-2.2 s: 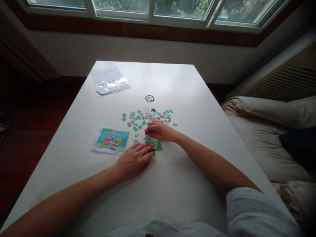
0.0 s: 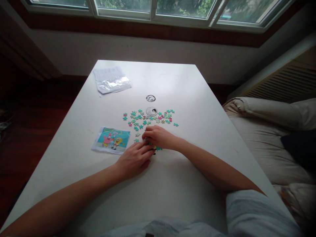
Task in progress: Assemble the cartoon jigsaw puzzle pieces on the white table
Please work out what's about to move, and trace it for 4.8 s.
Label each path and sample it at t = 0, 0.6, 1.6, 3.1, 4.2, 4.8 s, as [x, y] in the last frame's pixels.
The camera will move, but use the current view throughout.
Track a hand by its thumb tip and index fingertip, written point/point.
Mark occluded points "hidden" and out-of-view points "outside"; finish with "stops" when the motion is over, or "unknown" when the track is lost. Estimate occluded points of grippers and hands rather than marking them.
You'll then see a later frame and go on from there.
small teal puzzle piece: [144, 139] [144, 138] [144, 140] [147, 129] [146, 137] [147, 139]
right hand: [148, 138]/[144, 140] [147, 137]/[144, 140] [148, 139]/[144, 141] [148, 129]/[146, 127] [147, 137]/[146, 139] [150, 134]/[147, 135]

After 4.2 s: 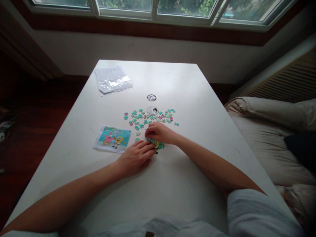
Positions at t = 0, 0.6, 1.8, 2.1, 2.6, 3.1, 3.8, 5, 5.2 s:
right hand: [148, 136]/[147, 138] [151, 133]/[147, 134] [149, 137]/[150, 137] [150, 136]/[150, 137] [147, 137]/[149, 135] [148, 139]/[151, 137] [144, 115]/[143, 116] [139, 115]/[136, 116] [145, 124]/[143, 126]

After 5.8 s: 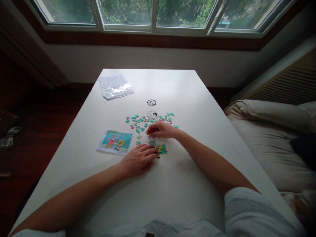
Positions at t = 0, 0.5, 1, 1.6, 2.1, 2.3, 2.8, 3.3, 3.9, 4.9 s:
left hand: [152, 163]/[159, 157] [152, 164]/[159, 157] [152, 163]/[158, 157] [152, 163]/[159, 158] [152, 162]/[158, 158] [151, 162]/[158, 158] [151, 162]/[158, 158] [151, 162]/[158, 158] [151, 162]/[158, 158] [153, 168]/[159, 164]
right hand: [151, 136]/[148, 135] [152, 137]/[149, 138] [152, 137]/[149, 138] [152, 139]/[150, 137] [151, 139]/[152, 138] [151, 136]/[151, 135] [150, 123]/[148, 122] [151, 123]/[148, 122] [158, 132]/[157, 131] [157, 133]/[153, 132]

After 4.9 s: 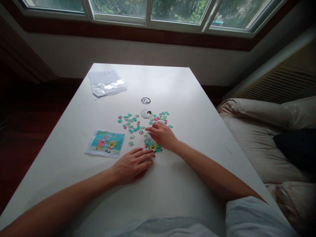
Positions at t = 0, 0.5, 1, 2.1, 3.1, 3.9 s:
small green puzzle piece: [131, 144] [131, 144] [131, 144] [132, 144] [140, 144] [149, 131]
left hand: [146, 169]/[152, 165] [147, 174]/[153, 170] [129, 143]/[132, 139] [129, 146]/[132, 145] [136, 144]/[138, 144] [140, 161]/[148, 157]
right hand: [151, 133]/[146, 131] [149, 133]/[147, 131] [153, 131]/[151, 132] [152, 133]/[150, 134] [143, 146]/[141, 144] [150, 132]/[148, 130]

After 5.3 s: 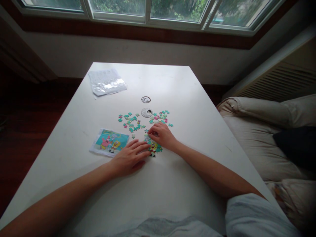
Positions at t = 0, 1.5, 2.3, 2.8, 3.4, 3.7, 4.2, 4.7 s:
left hand: [143, 161]/[151, 155] [143, 159]/[151, 154] [139, 149]/[143, 148] [140, 150]/[144, 149] [141, 150]/[144, 150] [141, 151]/[144, 150] [141, 150]/[144, 150] [141, 155]/[148, 150]
right hand: [149, 135]/[150, 136] [151, 131]/[147, 130] [153, 134]/[153, 131] [158, 131]/[154, 131] [155, 130]/[152, 130] [155, 131]/[153, 131] [153, 132]/[155, 131] [155, 130]/[154, 130]

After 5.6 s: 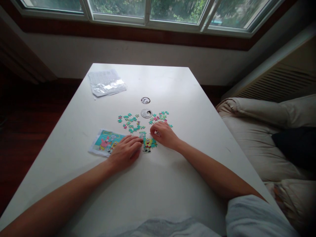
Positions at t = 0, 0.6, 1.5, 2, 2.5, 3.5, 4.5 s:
left hand: [138, 150]/[143, 147] [134, 142]/[136, 143] [140, 151]/[143, 149] [139, 153]/[145, 149] [139, 153]/[145, 149] [138, 153]/[146, 148] [134, 144]/[138, 143]
right hand: [153, 133]/[153, 134] [144, 143]/[140, 142] [146, 139]/[145, 140] [146, 139]/[145, 140] [146, 140]/[145, 141] [162, 123]/[161, 125] [161, 130]/[159, 130]

